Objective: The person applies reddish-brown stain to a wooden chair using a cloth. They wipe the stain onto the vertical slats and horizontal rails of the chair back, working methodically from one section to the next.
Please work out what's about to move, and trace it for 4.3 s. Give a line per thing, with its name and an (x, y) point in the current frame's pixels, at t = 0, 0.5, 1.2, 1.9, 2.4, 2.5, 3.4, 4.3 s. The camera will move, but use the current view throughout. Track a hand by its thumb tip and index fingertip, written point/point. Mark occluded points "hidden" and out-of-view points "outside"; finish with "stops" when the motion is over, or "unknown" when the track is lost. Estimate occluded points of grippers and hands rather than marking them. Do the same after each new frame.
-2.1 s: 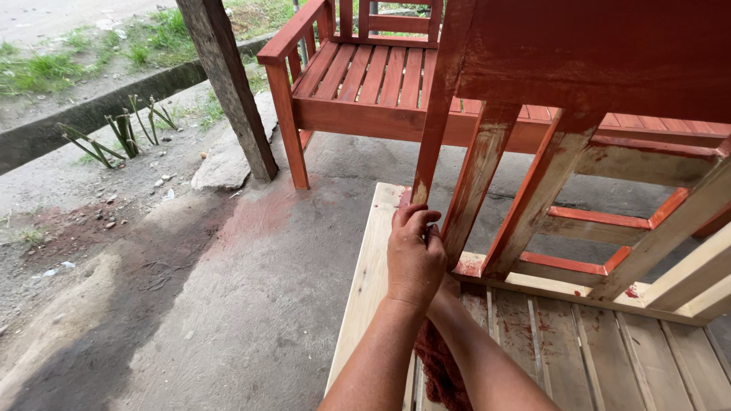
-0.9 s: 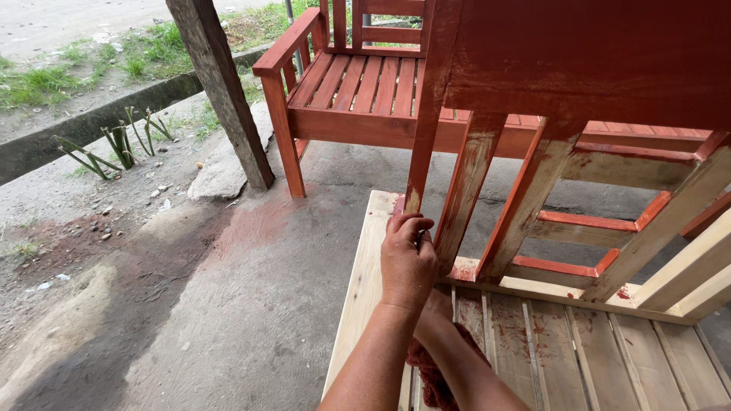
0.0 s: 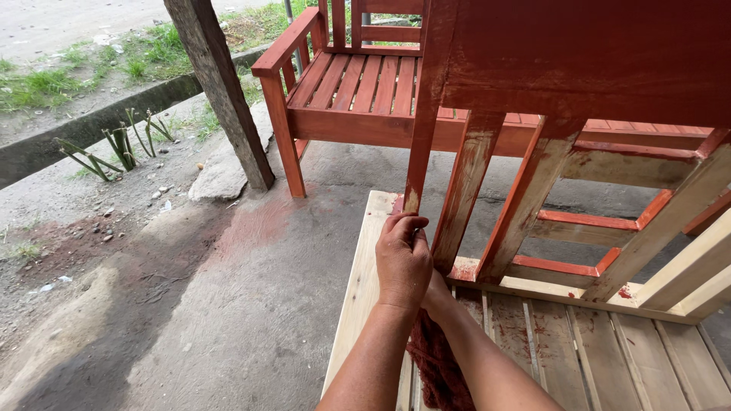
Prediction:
red-brown stained cloth: (434, 365) (438, 371) (446, 363) (456, 364) stops
right hand: (393, 271)/(393, 266) (394, 289)/(403, 288) (443, 300)/(448, 281) (465, 303)/(467, 285) (454, 287)/(456, 276) (459, 293)/(458, 282) (459, 299)/(472, 276) (459, 310)/(472, 283)

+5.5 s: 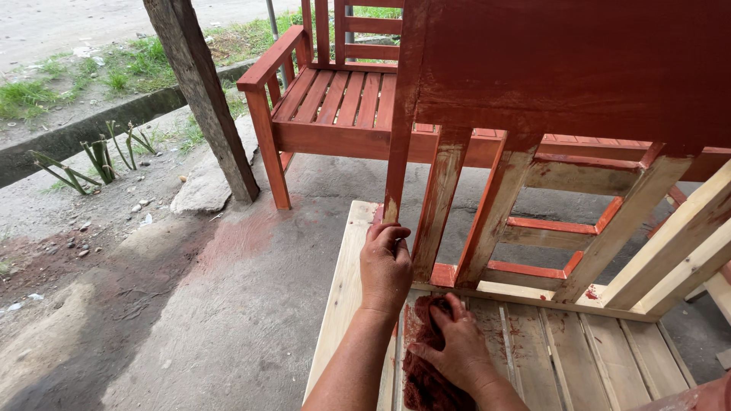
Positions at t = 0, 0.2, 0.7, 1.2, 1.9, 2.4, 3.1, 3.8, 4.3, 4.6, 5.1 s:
red-brown stained cloth: (426, 360) (424, 354) (439, 235) (429, 213) (427, 282) (449, 184) (430, 236) (433, 281) (409, 250) (398, 222) (397, 241)
left hand: (398, 239)/(405, 232) (404, 242)/(411, 235) (399, 237)/(403, 229) (400, 242)/(408, 230) (399, 240)/(407, 231) (397, 242)/(406, 232) (394, 244)/(405, 231) (390, 240)/(401, 230) (388, 236)/(398, 226) (383, 235)/(392, 223) (380, 240)/(390, 222)
right hand: (399, 347)/(429, 300) (422, 389)/(429, 318) (442, 241)/(447, 198) (428, 201)/(433, 169) (420, 287)/(411, 267) (454, 166)/(445, 140) (439, 239)/(424, 219) (423, 296)/(417, 284) (394, 248)/(398, 223) (381, 235)/(387, 218) (385, 260)/(387, 244)

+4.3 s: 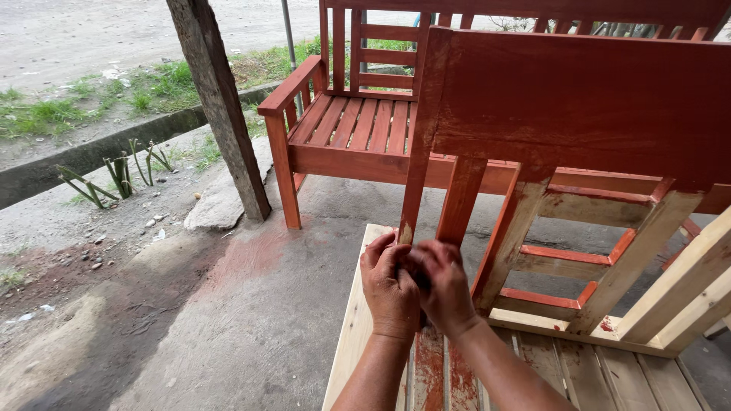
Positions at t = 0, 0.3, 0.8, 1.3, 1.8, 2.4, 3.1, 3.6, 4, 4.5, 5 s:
red-brown stained cloth: (420, 274) (410, 246) (407, 265) (400, 229) (410, 263) (407, 270) (411, 258) (413, 289) (408, 272) (412, 263) (415, 288)
left hand: (399, 260)/(410, 250) (394, 259)/(404, 247) (391, 263)/(401, 246) (385, 262)/(395, 243) (386, 257)/(393, 240) (388, 264)/(395, 240) (386, 263)/(396, 241) (387, 267)/(394, 240) stops
right hand: (405, 272)/(410, 247) (392, 258)/(399, 241) (395, 283)/(398, 267) (394, 225)/(401, 198) (397, 283)/(407, 253) (394, 272)/(405, 252) (400, 258)/(407, 255) (386, 297)/(394, 288) (399, 274)/(402, 273) (405, 262)/(409, 253) (391, 316)/(391, 300)

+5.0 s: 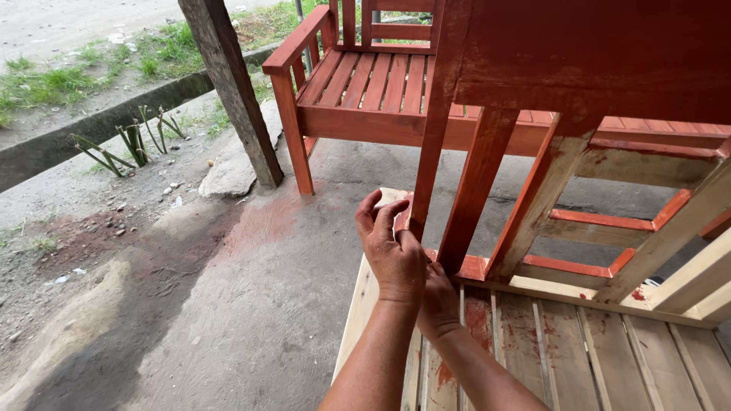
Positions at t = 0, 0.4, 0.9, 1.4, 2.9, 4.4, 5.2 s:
red-brown stained cloth: (431, 255) (432, 273) (434, 292) hidden (431, 286) (523, 173) (551, 140)
left hand: (398, 233)/(407, 204) (397, 233)/(407, 206) (397, 233)/(406, 205) (398, 232)/(406, 206) (387, 229)/(399, 204) (472, 262)/(492, 240) (486, 277)/(507, 255)
right hand: (406, 282)/(406, 266) (394, 293)/(398, 271) (439, 304)/(446, 272) (398, 285)/(403, 275) (420, 295)/(426, 277) (522, 185)/(527, 172) (549, 161)/(546, 138)

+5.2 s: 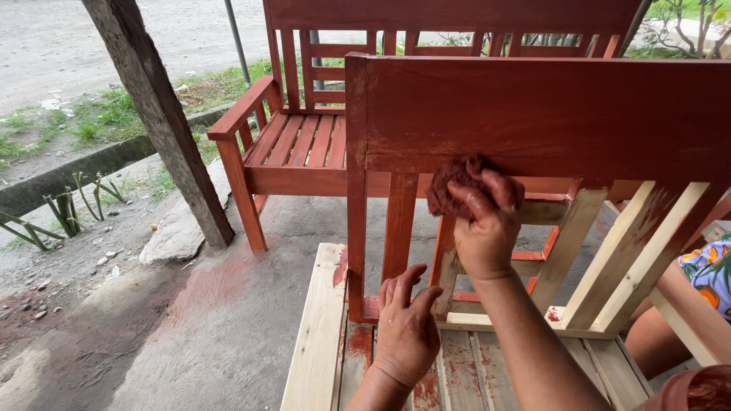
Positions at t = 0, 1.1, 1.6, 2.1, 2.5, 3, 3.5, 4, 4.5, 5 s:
red-brown stained cloth: (459, 188) (461, 205) (441, 266) (440, 311) (440, 330) (462, 226) (437, 292) (436, 328) (436, 328) (445, 254)
left hand: (424, 315)/(438, 291) (415, 306)/(429, 286) (420, 309)/(434, 288) (432, 312)/(433, 289) (419, 305)/(425, 281) (412, 305)/(427, 282) (421, 303)/(431, 281) (422, 308)/(426, 284) (420, 302)/(426, 280) (414, 306)/(427, 286)
right hand: (462, 205)/(454, 187) (469, 221)/(463, 188) (436, 281)/(437, 255) (432, 331)/(428, 314) (438, 337)/(437, 306) (462, 233)/(470, 209) (438, 304)/(441, 278) (440, 335)/(431, 314) (435, 328)/(432, 318) (447, 267)/(451, 237)

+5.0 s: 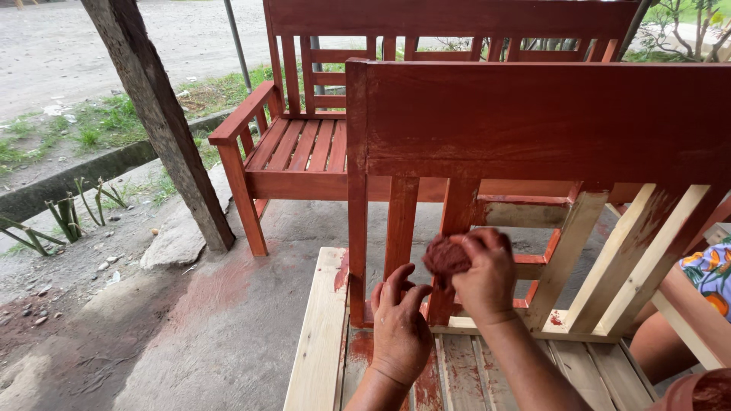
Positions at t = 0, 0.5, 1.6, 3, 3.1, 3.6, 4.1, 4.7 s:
red-brown stained cloth: (447, 258) (477, 235) (559, 221) (490, 227) (460, 231) (567, 234) (516, 223) (570, 231)
left hand: (415, 310)/(429, 290) (411, 313)/(427, 295) (438, 333)/(454, 304) (429, 320)/(447, 302) (429, 322)/(446, 305) (425, 321)/(442, 303) stops
right hand: (448, 271)/(452, 240) (474, 241)/(484, 215) (536, 215)/(587, 195) (474, 231)/(493, 219) (449, 240)/(463, 222) (553, 230)/(580, 218) (491, 225)/(505, 209) (551, 230)/(576, 215)

